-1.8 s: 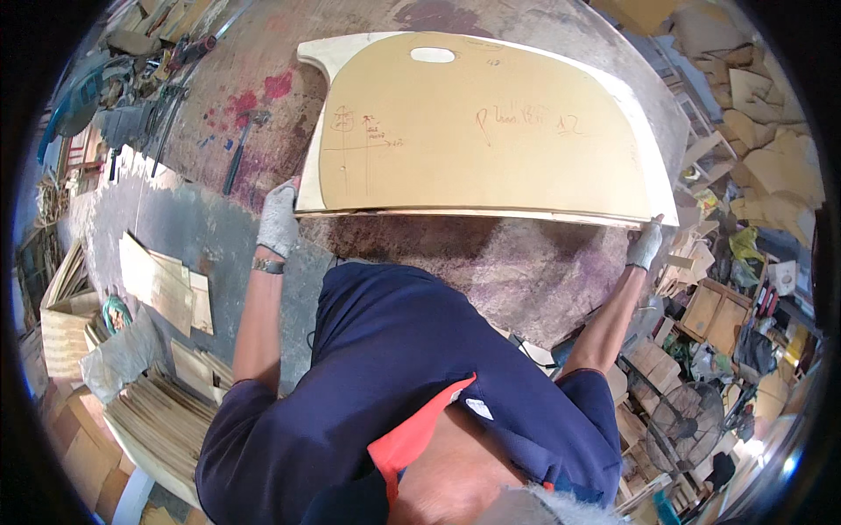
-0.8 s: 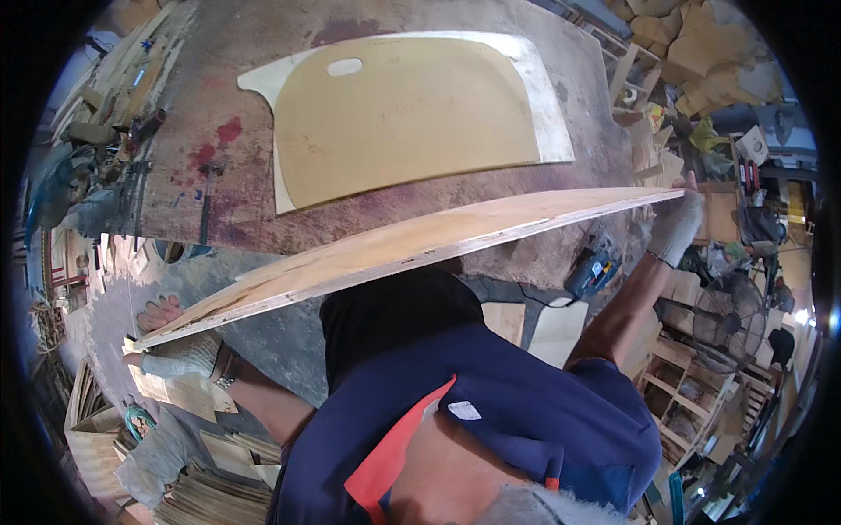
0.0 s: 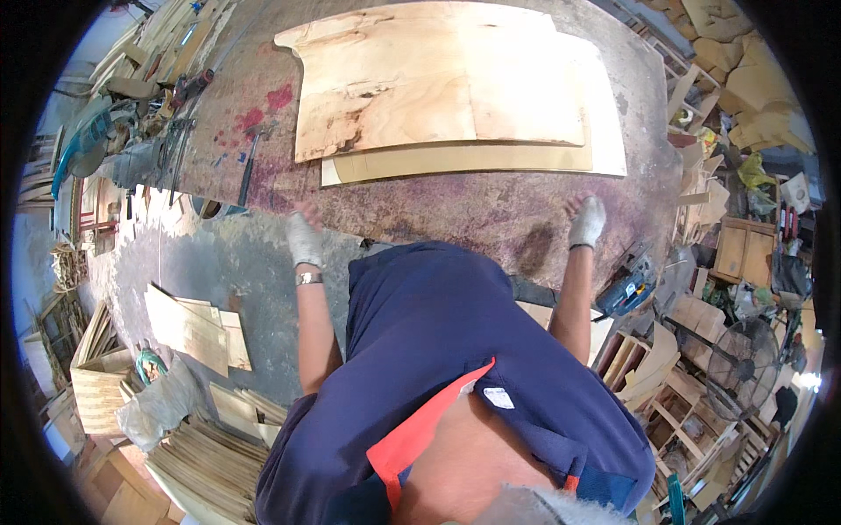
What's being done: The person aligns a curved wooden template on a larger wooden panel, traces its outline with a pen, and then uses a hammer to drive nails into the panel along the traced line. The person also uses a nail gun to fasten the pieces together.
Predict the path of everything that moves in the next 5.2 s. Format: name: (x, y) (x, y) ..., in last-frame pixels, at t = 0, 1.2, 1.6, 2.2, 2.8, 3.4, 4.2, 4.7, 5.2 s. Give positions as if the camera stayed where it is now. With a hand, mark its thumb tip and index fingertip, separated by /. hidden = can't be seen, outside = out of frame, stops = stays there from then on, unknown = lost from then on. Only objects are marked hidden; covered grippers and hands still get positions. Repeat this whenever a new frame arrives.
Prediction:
tan curved template with oval slot: (460, 159) (457, 156) (472, 174) (469, 210) (484, 239) (441, 56) (438, 93) (440, 157) (441, 153)
plywood panel with dark knots: (434, 79) (434, 79) (434, 79) (434, 79) (434, 79) (434, 79) (304, 36) (318, 78) (317, 77)
left hand: (291, 204)/(300, 196) (336, 159)/(341, 157) (312, 191)/(315, 183) (324, 206)/(339, 215) (317, 227)/(327, 216) (295, 102)/(292, 99) (305, 129)/(293, 140) (334, 217)/(308, 197) (353, 239)/(335, 203)
right hand: (588, 190)/(586, 189) (500, 145)/(496, 151) (570, 189)/(563, 191) (606, 224)/(620, 251) (669, 272)/(667, 273) (601, 120)/(598, 122) (563, 135)/(580, 142) (569, 230)/(593, 227) (561, 245)/(576, 214)

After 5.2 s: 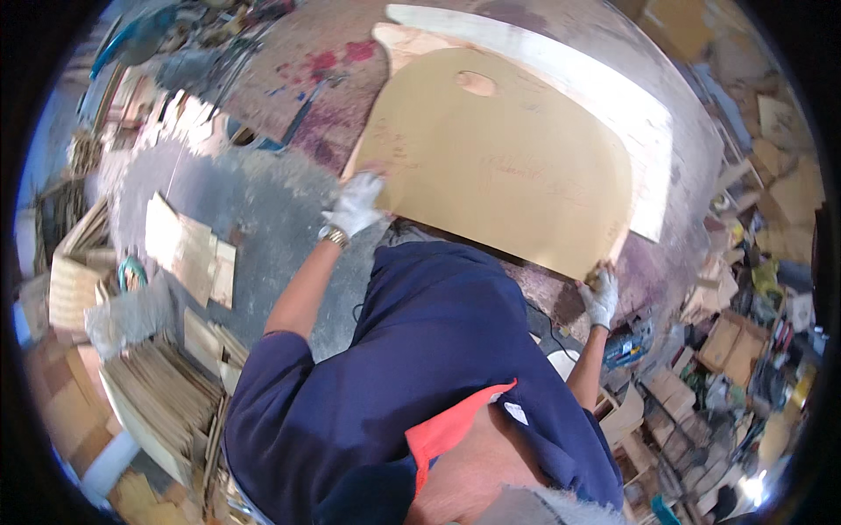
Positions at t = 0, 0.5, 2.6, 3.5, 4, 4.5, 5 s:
tan curved template with oval slot: (497, 160) (512, 167) (496, 168) (507, 175) (511, 163) stops
left hand: (385, 215)/(379, 173) (371, 203)/(365, 162) (374, 193)/(366, 171) (356, 161)/(353, 152) (451, 107)/(451, 92) (488, 58)/(489, 54) (485, 61)/(486, 58)

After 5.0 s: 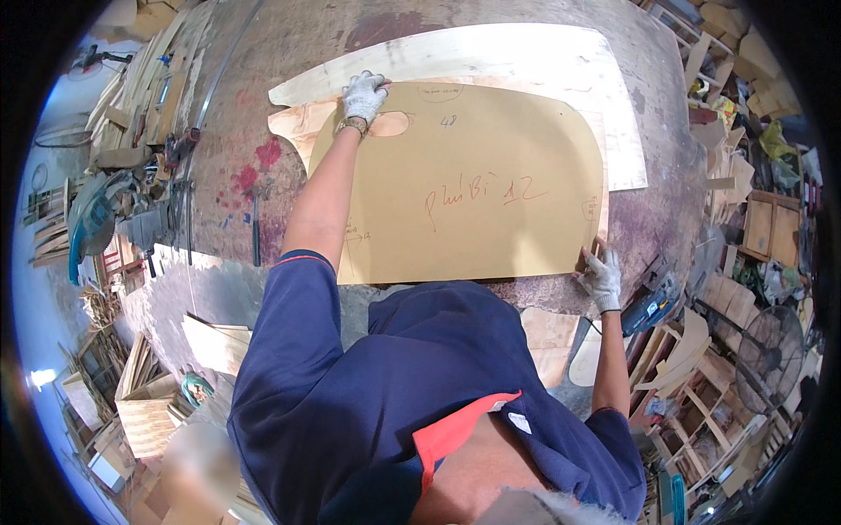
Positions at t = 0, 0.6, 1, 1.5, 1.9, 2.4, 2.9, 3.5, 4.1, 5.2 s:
tan curved template with oval slot: (456, 181) (461, 185) (470, 192) (470, 192) (467, 191) (450, 184) (444, 187) (445, 182) stops
left hand: (386, 88)/(387, 84) (384, 86)/(383, 83) (378, 85)/(378, 80) (376, 85)/(376, 80) (377, 85)/(375, 79) (388, 134)/(371, 114) (330, 184)/(318, 182) (331, 177)/(322, 173) (329, 177)/(319, 172) (421, 201)/(390, 177)
right hand: (578, 266)/(583, 246) (577, 272)/(582, 248) (574, 272)/(580, 248) (572, 266)/(584, 249) (547, 209)/(570, 187) (549, 182)/(575, 155) (555, 173)/(586, 151) (554, 172)/(588, 151) (552, 172)/(589, 151) (517, 163)/(539, 136)

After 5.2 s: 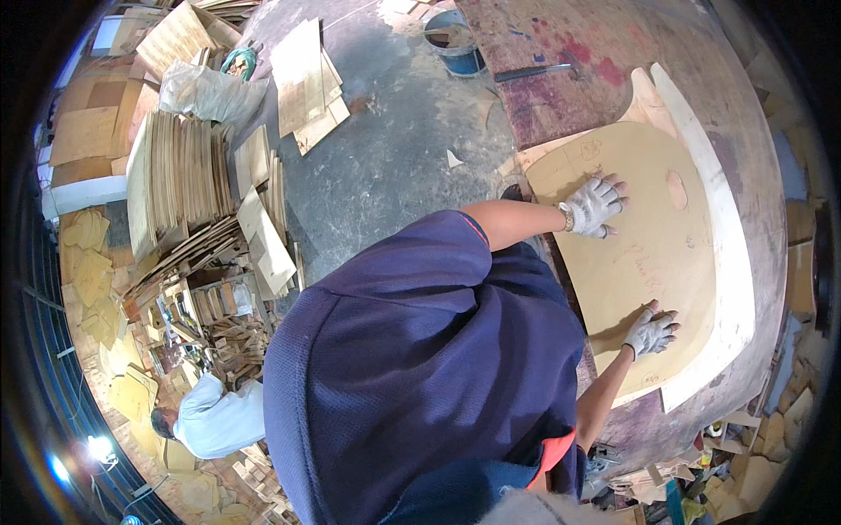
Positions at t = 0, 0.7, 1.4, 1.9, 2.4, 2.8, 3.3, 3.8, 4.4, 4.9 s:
tan curved template with oval slot: (631, 249) (635, 250) (628, 261) (629, 264) (637, 266) (637, 256) (631, 252) (626, 253) (634, 249) (632, 236)
left hand: (613, 234)/(625, 199) (621, 204)/(630, 179) (674, 179)/(682, 174) (681, 179)/(691, 166) (596, 200)/(609, 168) (600, 203)/(609, 170) (612, 217)/(621, 182) (614, 218)/(621, 184) (609, 215)/(613, 195) (617, 218)/(617, 197)

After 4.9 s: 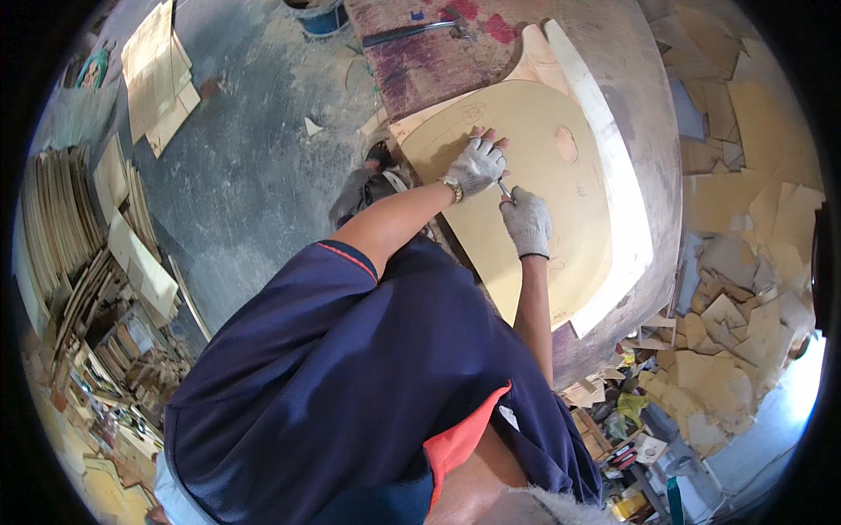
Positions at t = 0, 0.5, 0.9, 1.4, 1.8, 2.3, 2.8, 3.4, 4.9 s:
blue and silver pen: (505, 190) (430, 124) (415, 121) (411, 123) (412, 125) (416, 123) (476, 91) (507, 78) (508, 73)
left hand: (501, 174)/(500, 153) (489, 168)/(492, 147) (506, 186)/(500, 166) (502, 185)/(500, 163) (503, 184)/(500, 164) (502, 186)/(501, 166) (499, 189)/(499, 171) (495, 187)/(492, 171) (489, 186)/(485, 173)
right hand: (506, 194)/(512, 194) (419, 127)/(426, 137) (405, 128)/(413, 131) (401, 130)/(413, 132) (400, 131)/(412, 134) (407, 127)/(418, 131) (461, 95)/(470, 104) (498, 77)/(497, 86) (499, 72)/(497, 87)

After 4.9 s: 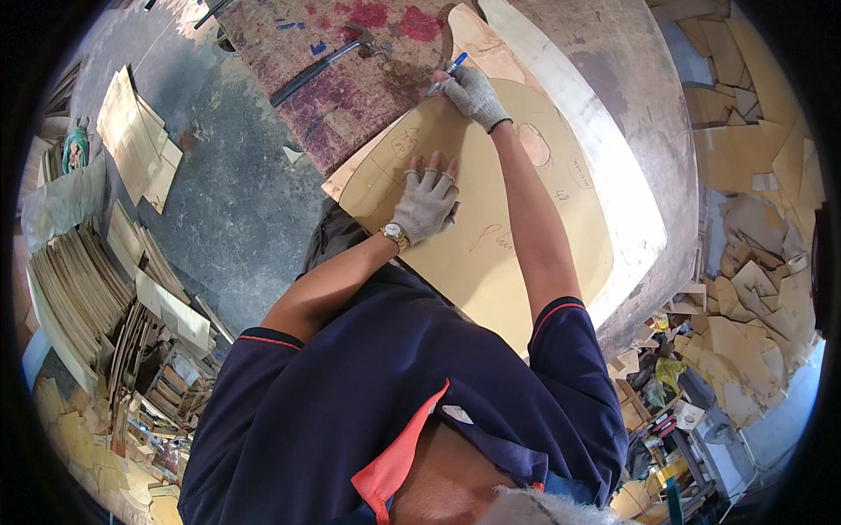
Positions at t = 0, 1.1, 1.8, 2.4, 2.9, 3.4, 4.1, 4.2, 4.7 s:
tan curved template with oval slot: (480, 207) (487, 206) (491, 202) (493, 203) (496, 203) (497, 204) (496, 208) (496, 208) hidden
blue and silver pen: (448, 71) (514, 74) (556, 98) (571, 118) (576, 126) (540, 130) stops
right hand: (435, 75)/(442, 90) (502, 70)/(497, 78) (550, 90)/(543, 92) (566, 108)/(559, 109) (573, 117)/(566, 117) (535, 125)/(528, 131) (538, 131)/(533, 132) stops

